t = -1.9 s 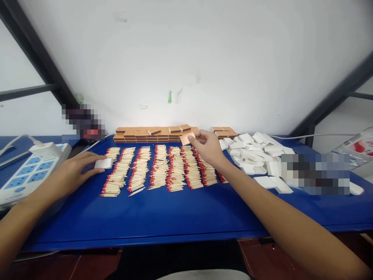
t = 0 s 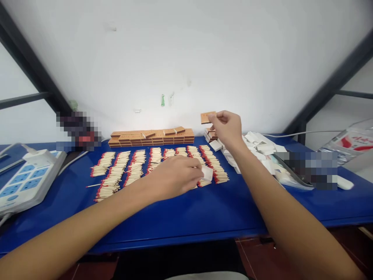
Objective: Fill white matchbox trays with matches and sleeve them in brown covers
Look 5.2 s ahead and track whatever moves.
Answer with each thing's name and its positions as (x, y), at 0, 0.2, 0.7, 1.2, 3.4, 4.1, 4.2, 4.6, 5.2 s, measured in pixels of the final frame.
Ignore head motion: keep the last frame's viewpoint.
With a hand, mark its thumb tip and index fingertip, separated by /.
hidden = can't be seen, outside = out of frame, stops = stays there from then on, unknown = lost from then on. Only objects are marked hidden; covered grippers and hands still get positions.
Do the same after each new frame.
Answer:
white matchbox tray: (206, 173) (212, 154) (191, 148) hidden hidden hidden hidden hidden hidden
brown matchbox cover: (207, 117) (206, 121) (186, 137) (236, 120) hidden hidden hidden hidden hidden
left hand: (198, 176)/(200, 180) (206, 161)/(208, 164) (190, 154)/(195, 150) (179, 154)/(180, 150) (115, 143)/(105, 139) (95, 168)/(88, 167) (99, 167)/(91, 167) (100, 166)/(92, 168) (97, 174)/(95, 165)
right hand: (206, 115)/(209, 121) (207, 117)/(209, 125) (189, 129)/(193, 136) (230, 117)/(236, 124) (185, 144)/(187, 147) (185, 147)/(186, 150) stops

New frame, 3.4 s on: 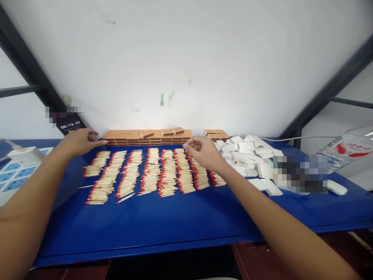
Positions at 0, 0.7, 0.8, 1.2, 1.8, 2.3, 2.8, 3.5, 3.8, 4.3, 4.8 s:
brown matchbox cover: (146, 134) (146, 134) (146, 134) (146, 134) (146, 134) (146, 134) (146, 134) (145, 135) (160, 140) (168, 152) (168, 155)
left hand: (110, 142)/(100, 137) (87, 168)/(80, 167) (92, 168)/(84, 167) (93, 167)/(84, 168) (90, 175)/(88, 165) (94, 170)/(92, 157) (134, 136)/(127, 130) (148, 141)/(142, 135) (159, 147)/(155, 139) (166, 158)/(168, 150) (170, 162)/(171, 149)
right hand: (183, 146)/(185, 149) (183, 149)/(184, 152) (183, 149)/(185, 152) (183, 149)/(185, 152) (185, 149)/(185, 152) (186, 149)/(185, 151) (186, 148)/(185, 151) (185, 149)/(185, 152) (179, 145)/(179, 144) (170, 151)/(177, 150) (168, 154)/(172, 157)

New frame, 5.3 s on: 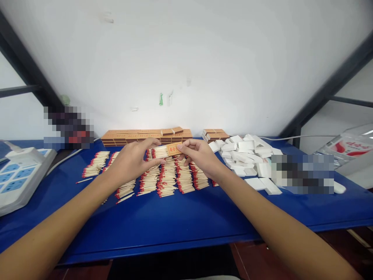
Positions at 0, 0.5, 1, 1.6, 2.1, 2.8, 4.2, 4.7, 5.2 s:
white matchbox tray: (159, 153) (79, 187) (78, 188) (86, 182) (84, 180) (85, 176) (79, 175) (76, 182) (73, 190)
bunch of red-tipped matches: (159, 152) (79, 186) hidden hidden hidden hidden (86, 178) stops
left hand: (167, 161)/(161, 146) (82, 190)/(86, 181) (74, 196)/(84, 186) (81, 185)/(90, 179) (83, 186)/(91, 178) (87, 174)/(88, 160) (78, 183)/(78, 167) unknown

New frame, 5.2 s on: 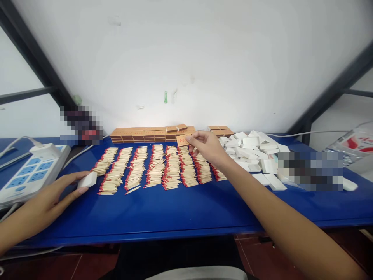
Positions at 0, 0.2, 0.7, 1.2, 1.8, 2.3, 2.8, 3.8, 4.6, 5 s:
brown matchbox cover: (184, 140) (184, 139) (219, 115) (182, 146) (238, 127) (205, 130) hidden hidden hidden hidden
white matchbox tray: (87, 180) (88, 176) (168, 163) (171, 149) hidden hidden hidden hidden hidden hidden
brown matchbox: (171, 128) (171, 128) (171, 128) (171, 128) (171, 128) (172, 128) (171, 129) (174, 177) (167, 200) (167, 200)
brown matchbox: (182, 127) (182, 127) (182, 127) (182, 127) (182, 127) (182, 127) (179, 128) (180, 179) (188, 206) (188, 206)
left hand: (87, 184)/(94, 174) (88, 181)/(93, 170) (167, 169)/(169, 153) (179, 156)/(173, 136) (172, 153)/(170, 142) (181, 128)/(174, 126) (176, 130)/(172, 128) (174, 181)/(169, 173) (131, 139)/(110, 131) (134, 139)/(113, 129)
right hand: (183, 137)/(191, 143) (183, 137)/(191, 142) (219, 110)/(217, 121) (175, 144)/(179, 153) (241, 125)/(246, 130) (208, 126)/(211, 131) (201, 126)/(204, 132) (190, 126)/(192, 129) (176, 136)/(198, 125) (173, 134)/(197, 124)

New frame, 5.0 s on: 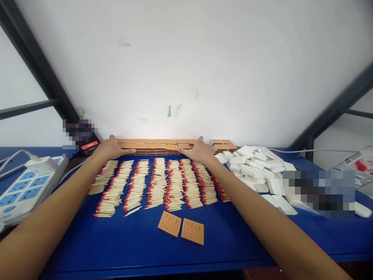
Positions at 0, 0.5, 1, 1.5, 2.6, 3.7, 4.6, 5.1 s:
right hand: (176, 148)/(200, 137) (175, 149)/(195, 136) (174, 152)/(195, 135) (174, 151)/(194, 135) (177, 153)/(196, 135) (154, 154)/(157, 141) unknown

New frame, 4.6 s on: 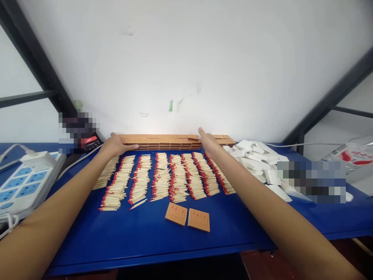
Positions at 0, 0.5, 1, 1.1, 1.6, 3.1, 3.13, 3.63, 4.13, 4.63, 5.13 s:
brown matchbox: (194, 137) (194, 137) (194, 137) (194, 137) (194, 137) (174, 146) (172, 147) (165, 147) (121, 130) (122, 133) (123, 134)

